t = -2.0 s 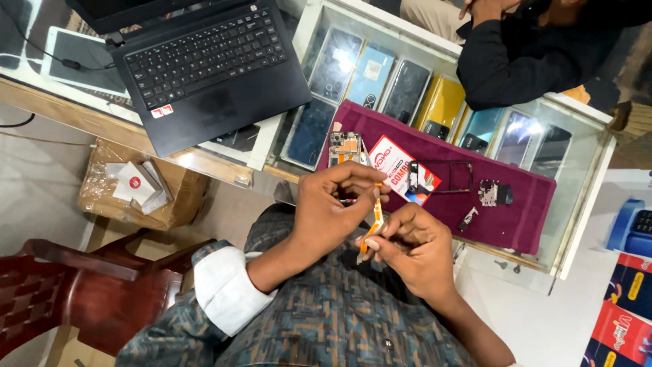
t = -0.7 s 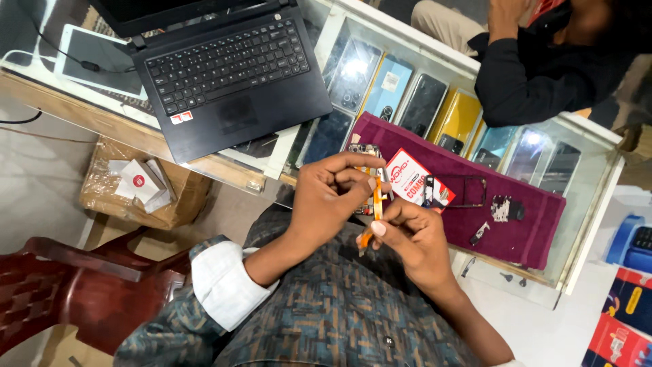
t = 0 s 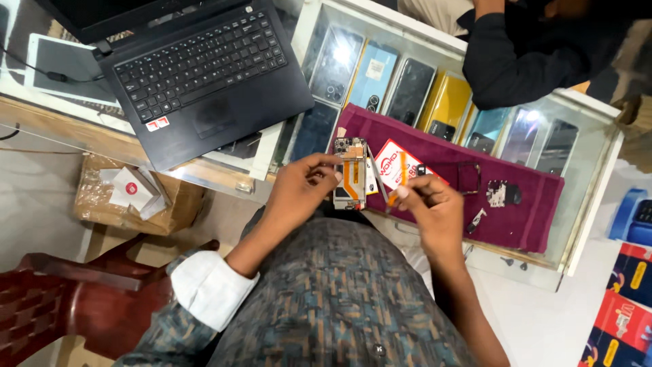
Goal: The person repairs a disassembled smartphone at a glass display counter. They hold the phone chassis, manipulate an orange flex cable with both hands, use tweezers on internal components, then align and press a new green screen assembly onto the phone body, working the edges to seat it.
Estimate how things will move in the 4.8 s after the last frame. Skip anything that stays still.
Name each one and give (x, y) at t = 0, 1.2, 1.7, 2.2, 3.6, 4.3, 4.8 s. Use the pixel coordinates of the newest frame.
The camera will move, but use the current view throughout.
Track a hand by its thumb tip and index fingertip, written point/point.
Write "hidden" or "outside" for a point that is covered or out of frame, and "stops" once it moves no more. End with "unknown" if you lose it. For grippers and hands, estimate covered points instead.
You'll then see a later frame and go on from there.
phone chassis with exposed circuitry: (350, 174) (351, 183) (357, 186) (415, 213) (417, 227) (421, 215) (411, 222)
left hand: (338, 177)/(340, 162) (349, 150)/(341, 126) (351, 151)/(338, 133) (393, 176)/(394, 149) (318, 184)/(385, 155) (334, 153)/(403, 132) (331, 161)/(390, 141)
right hand: (401, 191)/(403, 188) (344, 190)/(360, 186) (363, 195)/(364, 175) (425, 227)/(416, 206) (436, 245)/(429, 221) (447, 249)/(461, 246) (438, 250)/(451, 248)

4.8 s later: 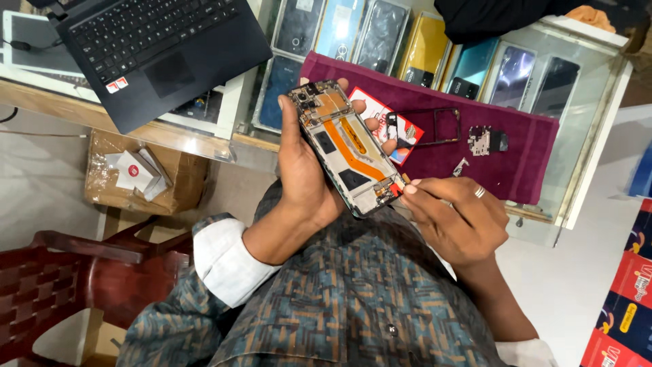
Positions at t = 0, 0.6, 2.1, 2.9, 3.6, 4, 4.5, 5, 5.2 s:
phone chassis with exposed circuitry: (345, 148) (349, 156) (301, 136) (286, 118) (261, 105) (250, 101) (257, 100) (266, 97) (271, 98)
metal tweezers: hidden hidden (340, 124) (359, 128) (416, 172) (354, 199) (344, 200) stops
left hand: (278, 101)/(346, 80) (284, 115)/(341, 95) (239, 101)/(290, 68) (216, 73)/(289, 46) (190, 60)/(258, 33) (174, 59)/(245, 27) (179, 58)/(250, 26) (192, 55)/(262, 22) (198, 54)/(269, 23)
right hand: (400, 192)/(412, 187) (402, 204)/(415, 196) (349, 131)/(354, 123) (356, 108)/(362, 103) (431, 192)/(419, 177) (339, 180)/(342, 175) (326, 169)/(323, 162) stops

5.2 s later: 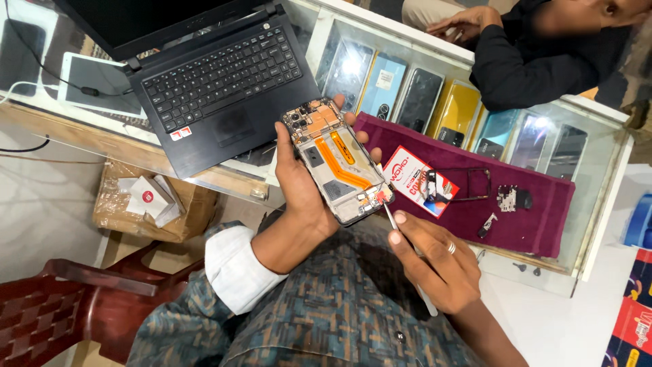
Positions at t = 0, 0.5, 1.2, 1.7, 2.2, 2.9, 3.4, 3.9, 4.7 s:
phone chassis with exposed circuitry: (336, 161) (339, 159) (341, 158) (341, 159) (347, 159) (352, 156) (349, 157) (351, 159) (356, 156)
metal tweezers: (411, 259) (412, 256) (416, 257) (418, 258) (427, 253) (450, 231) (455, 232) (437, 248) (445, 246)
left hand: (276, 121)/(340, 98) (279, 121)/(343, 95) (280, 118)/(345, 94) (279, 119)/(345, 95) (286, 119)/(352, 101) (291, 120)/(349, 114) (288, 123)/(342, 115) (292, 124)/(333, 106) (301, 116)/(340, 105)
right hand: (394, 233)/(396, 228) (398, 237)/(395, 228) (400, 239)/(399, 230) (403, 238)/(401, 232) (417, 230)/(411, 227) (433, 214)/(435, 208) (430, 211)/(434, 204) (419, 219)/(420, 219) (428, 218)/(424, 219)

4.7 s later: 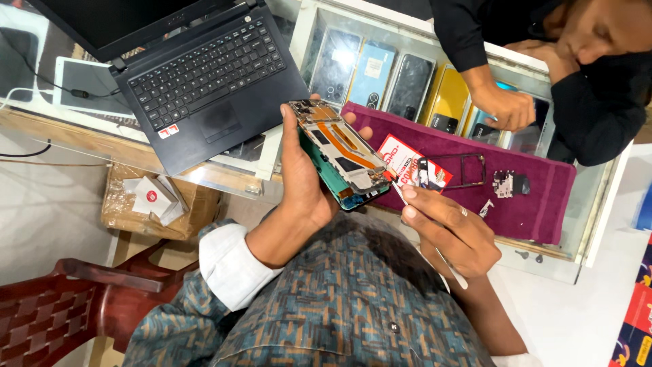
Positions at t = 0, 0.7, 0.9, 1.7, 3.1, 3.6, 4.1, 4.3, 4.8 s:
phone chassis with exposed circuitry: (340, 147) (343, 147) (342, 146) (351, 152) (384, 158) (392, 162) (445, 151) (463, 138) (393, 160)
green screen assembly: (328, 166) (329, 165) (327, 164) (328, 171) (358, 175) (361, 177) (364, 174) (364, 178) (370, 188)
metal tweezers: (429, 234) (432, 234) (431, 235) (439, 240) (441, 163) (445, 163) (508, 178) (514, 179) (472, 187)
left hand: (281, 108)/(322, 95) (285, 108)/(326, 95) (283, 106)/(324, 93) (280, 110)/(325, 98) (317, 110)/(356, 103) (327, 116)/(359, 108) (313, 122)/(368, 107) (303, 123)/(367, 110) (312, 138)/(368, 134)
right hand: (412, 207)/(407, 208) (421, 205)/(408, 205) (414, 208)/(407, 207) (422, 215)/(415, 210) (439, 175)/(417, 183) (442, 176)/(422, 180) (483, 200)/(473, 185) (482, 182)/(475, 178) (404, 193)/(399, 183)

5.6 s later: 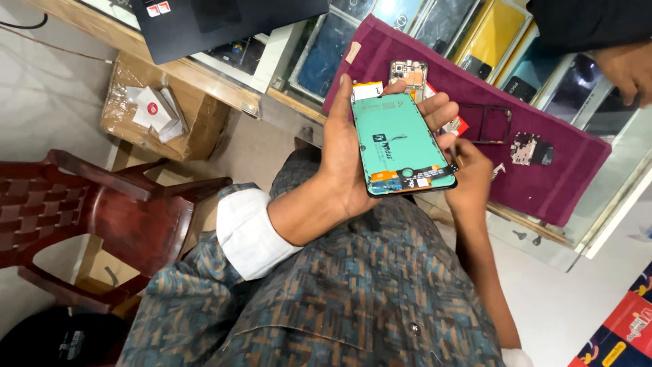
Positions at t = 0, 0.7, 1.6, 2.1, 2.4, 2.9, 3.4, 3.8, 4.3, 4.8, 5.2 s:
green screen assembly: (401, 144) (395, 164) (389, 174) (378, 175) (380, 159) (367, 107) (343, 57) (326, 31) (335, 55) (384, 109) (441, 93)
metal tweezers: (455, 160) (471, 254) (449, 244) (423, 241) (423, 227) (413, 208) (376, 200) (363, 193) (414, 169) (455, 150) (482, 137)
left hand: (343, 74)/(417, 74) (342, 100)/(401, 101) (343, 115)/(394, 122) (337, 114)/(388, 126) (340, 98)/(394, 107) (320, 26)/(386, 26) outside outside outside (356, 36)/(422, 48) (408, 140)/(421, 121)
right hand: (433, 149)/(439, 140) (429, 220)/(444, 206) (405, 222)/(418, 201) (380, 219)/(397, 197) (384, 204)/(400, 176) (372, 167)/(395, 142) (351, 153)/(355, 139) (343, 149)/(344, 137) (406, 141)/(410, 126) (396, 156)/(393, 152) (435, 136)/(431, 131)

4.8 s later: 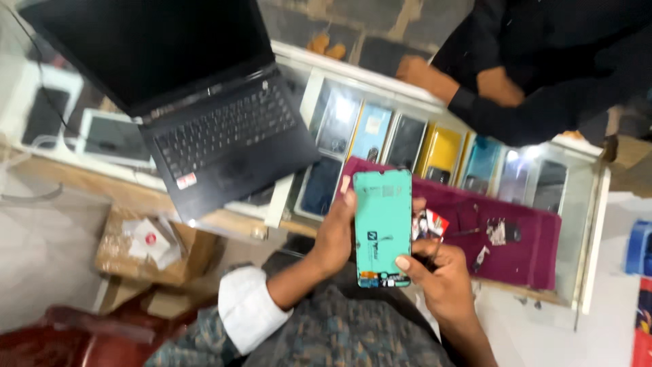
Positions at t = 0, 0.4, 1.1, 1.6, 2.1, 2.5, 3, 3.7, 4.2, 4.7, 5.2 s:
green screen assembly: (383, 227) (423, 203) (424, 230) (406, 249) (401, 254) (391, 254) (392, 260) (425, 270) (416, 268) (435, 259) (448, 262)
metal tweezers: (449, 249) (465, 230) (469, 232) (459, 228) (454, 215) (442, 208) (448, 208) (461, 226) (449, 227) (468, 223) (482, 220)
left hand: (356, 190)/(403, 182) (409, 249)/(414, 229) (421, 254)/(421, 232) (418, 245)/(419, 224) (413, 252)/(413, 230) (403, 251)/(402, 231) (402, 256)/(402, 235) (431, 264)/(429, 246) (423, 261)/(419, 243) (441, 256)/(429, 248) (455, 261)/(444, 251)
right hand: (400, 260)/(396, 255) (427, 235)/(422, 231) (433, 244)/(429, 240) (432, 239)/(428, 225) (426, 223)/(424, 222) (416, 219)/(415, 221) (420, 218)/(417, 214) (449, 221)/(447, 219) (440, 226)/(438, 212) (458, 219)/(458, 208) (468, 219)/(471, 214)

